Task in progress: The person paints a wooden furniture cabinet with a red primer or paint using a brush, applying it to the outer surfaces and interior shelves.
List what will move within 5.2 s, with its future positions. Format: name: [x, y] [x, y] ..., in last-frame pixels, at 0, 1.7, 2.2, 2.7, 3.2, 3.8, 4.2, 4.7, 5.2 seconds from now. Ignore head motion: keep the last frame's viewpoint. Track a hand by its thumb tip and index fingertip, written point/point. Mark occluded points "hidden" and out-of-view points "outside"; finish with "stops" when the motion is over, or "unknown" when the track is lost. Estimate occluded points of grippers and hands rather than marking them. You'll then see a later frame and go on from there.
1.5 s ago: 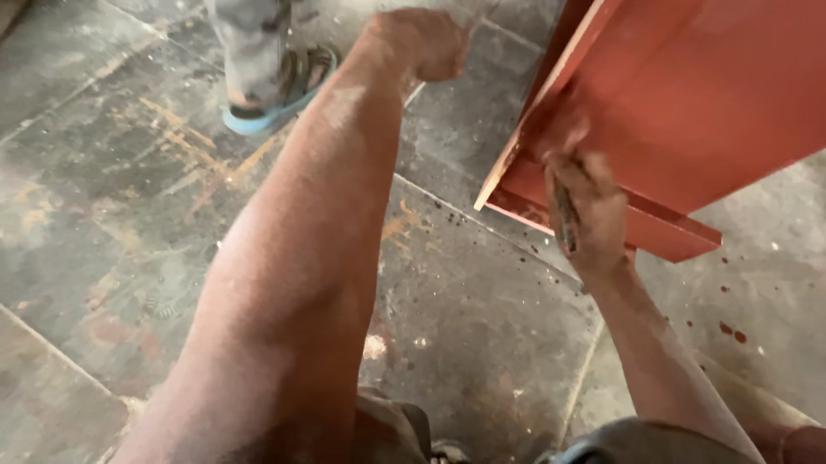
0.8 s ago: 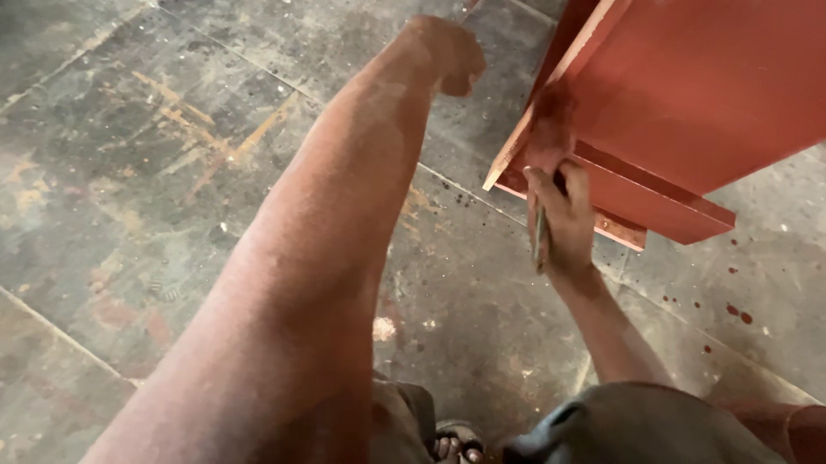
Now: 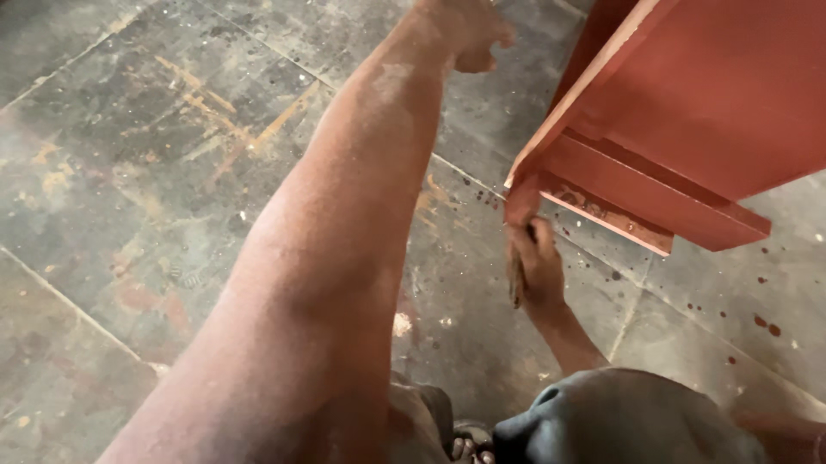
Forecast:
paint brush coated in red paint: [519, 226] [519, 219] [571, 197] [695, 319] outside outside outside outside outside
right hand: [513, 235]/[509, 220] [515, 223]/[515, 216] [551, 201]/[550, 188] [702, 326]/[696, 308] outside outside outside outside outside

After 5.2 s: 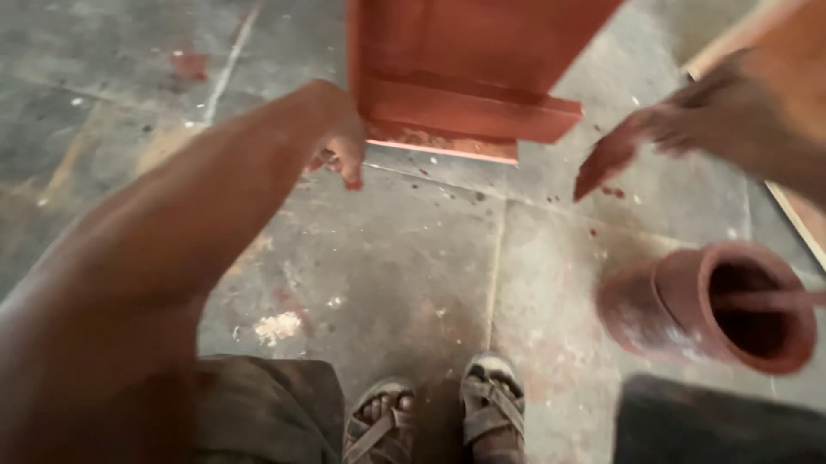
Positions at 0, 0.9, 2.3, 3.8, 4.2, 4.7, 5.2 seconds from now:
paint brush coated in red paint: [635, 137] [422, 83] [533, 123] [395, 176] [402, 175] [407, 182] [478, 181]
left hand: [346, 179]/[333, 167] [302, 150]/[291, 142] [314, 152]/[304, 141] [305, 131]/[294, 119] [287, 134]/[280, 121] [293, 145]/[288, 133] [312, 173]/[310, 165]
right hand: [643, 128]/[656, 135] [420, 66]/[420, 76] [527, 111]/[533, 116] [430, 216]/[419, 205] [403, 226]/[407, 202] [412, 232]/[407, 209] [480, 218]/[472, 205]

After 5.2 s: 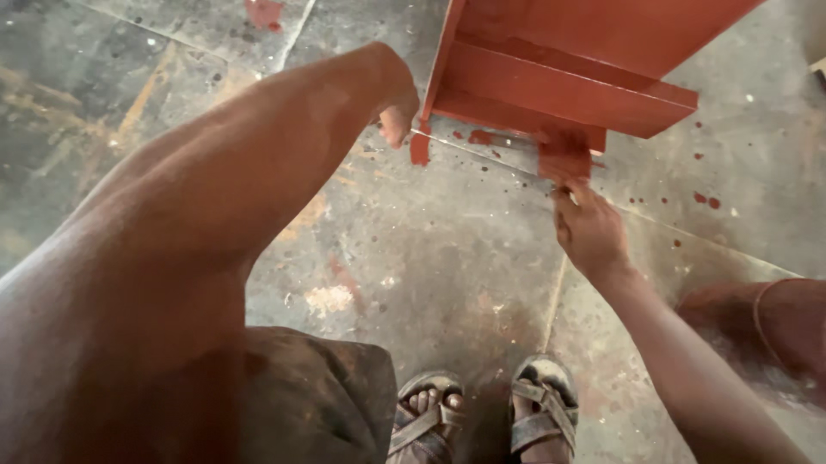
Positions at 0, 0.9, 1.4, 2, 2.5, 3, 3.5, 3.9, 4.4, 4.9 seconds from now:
paint brush coated in red paint: [564, 174] [503, 203] [624, 204] [607, 194] [542, 170] [639, 207] [467, 171] [638, 209] [482, 179] [637, 189]
left hand: [388, 141]/[386, 133] [422, 151]/[421, 144] [414, 143]/[410, 140] [419, 142]/[412, 140] [415, 134]/[405, 129] [422, 137]/[413, 133] [420, 161]/[410, 148] [413, 144]/[411, 140] [422, 159]/[411, 140] [394, 134]/[419, 131]
right hand: [558, 214]/[552, 199] [517, 237]/[517, 209] [602, 226]/[606, 211] [597, 217]/[595, 207] [544, 203]/[541, 187] [616, 227]/[621, 211] [486, 202]/[485, 183] [611, 224]/[621, 207] [502, 210]/[500, 193] [605, 205]/[617, 195]

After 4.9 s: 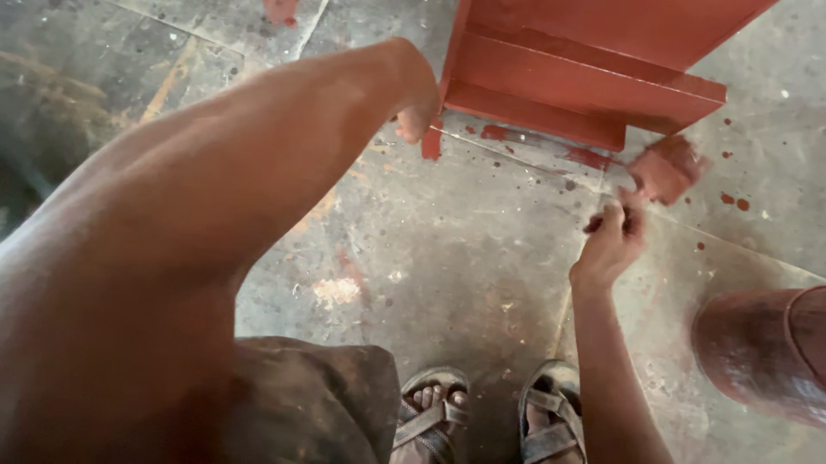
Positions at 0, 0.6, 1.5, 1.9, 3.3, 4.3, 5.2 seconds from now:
paint brush coated in red paint: [649, 188] [529, 135] [465, 97] [478, 97] [482, 100] [602, 155] [750, 156]
left hand: [395, 130]/[422, 127] [375, 119]/[382, 117] [376, 121]/[402, 131] [367, 120]/[372, 119] [378, 121]/[383, 117] [368, 129]/[376, 124] [383, 119]/[396, 127]
right hand: [615, 205]/[628, 195] [528, 157]/[523, 142] [504, 107]/[485, 98] [516, 107]/[500, 102] [494, 99]/[481, 102] [617, 153]/[608, 153] [800, 160]/[770, 149]

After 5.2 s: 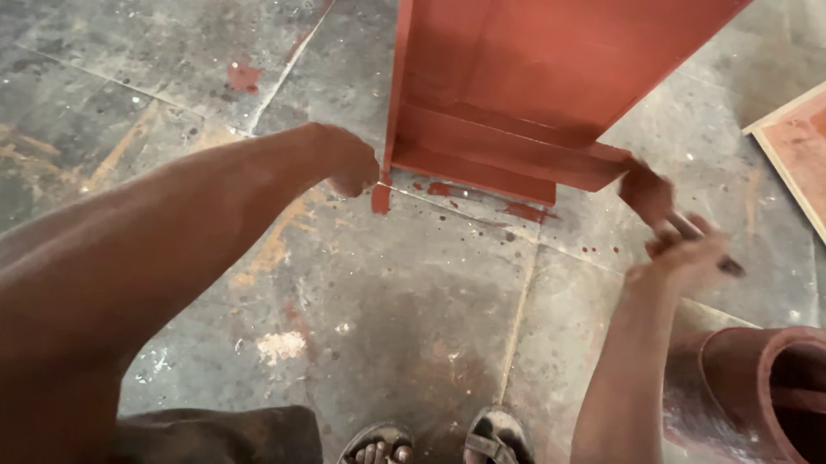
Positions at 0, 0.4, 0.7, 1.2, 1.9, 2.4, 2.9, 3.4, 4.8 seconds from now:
paint brush coated in red paint: [669, 217] [570, 199] [617, 208] [484, 173] [520, 162] [589, 202] [449, 177] [461, 208] [555, 86]
left hand: [349, 185]/[361, 191] [354, 186]/[368, 192] [355, 189]/[373, 194] [362, 184]/[370, 189] [352, 183]/[364, 187] [327, 178]/[330, 182] [343, 181]/[346, 186] [339, 182]/[338, 180] [352, 194]/[354, 192]
right hand: [707, 221]/[684, 211] [604, 214]/[588, 204] [648, 218]/[633, 211] [518, 180]/[502, 178] [554, 178]/[542, 167] [619, 207]/[606, 188] [476, 184]/[460, 166] [459, 209]/[460, 199] [577, 95]/[566, 92]

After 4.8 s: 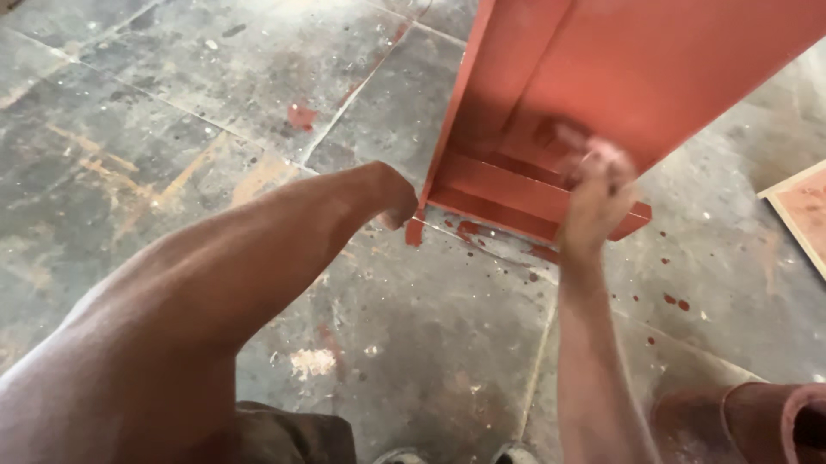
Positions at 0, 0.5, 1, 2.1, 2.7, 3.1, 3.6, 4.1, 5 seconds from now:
paint brush coated in red paint: [583, 148] [652, 43] [539, 174] [570, 212] [631, 193] [673, 180] [785, 73] outside [526, 184]
left hand: [392, 227]/[392, 225] [399, 238]/[401, 239] [408, 244]/[411, 237] [478, 245]/[490, 223] [510, 188]/[542, 177] [528, 176]/[583, 179] [501, 171]/[542, 161] [493, 160]/[558, 154] [468, 173]/[466, 178]
right hand: [602, 156]/[592, 154] [662, 42]/[673, 13] [557, 164]/[547, 158] [601, 226]/[582, 225] outside [677, 209]/[663, 194] outside/[817, 68] outside [543, 187]/[524, 196]

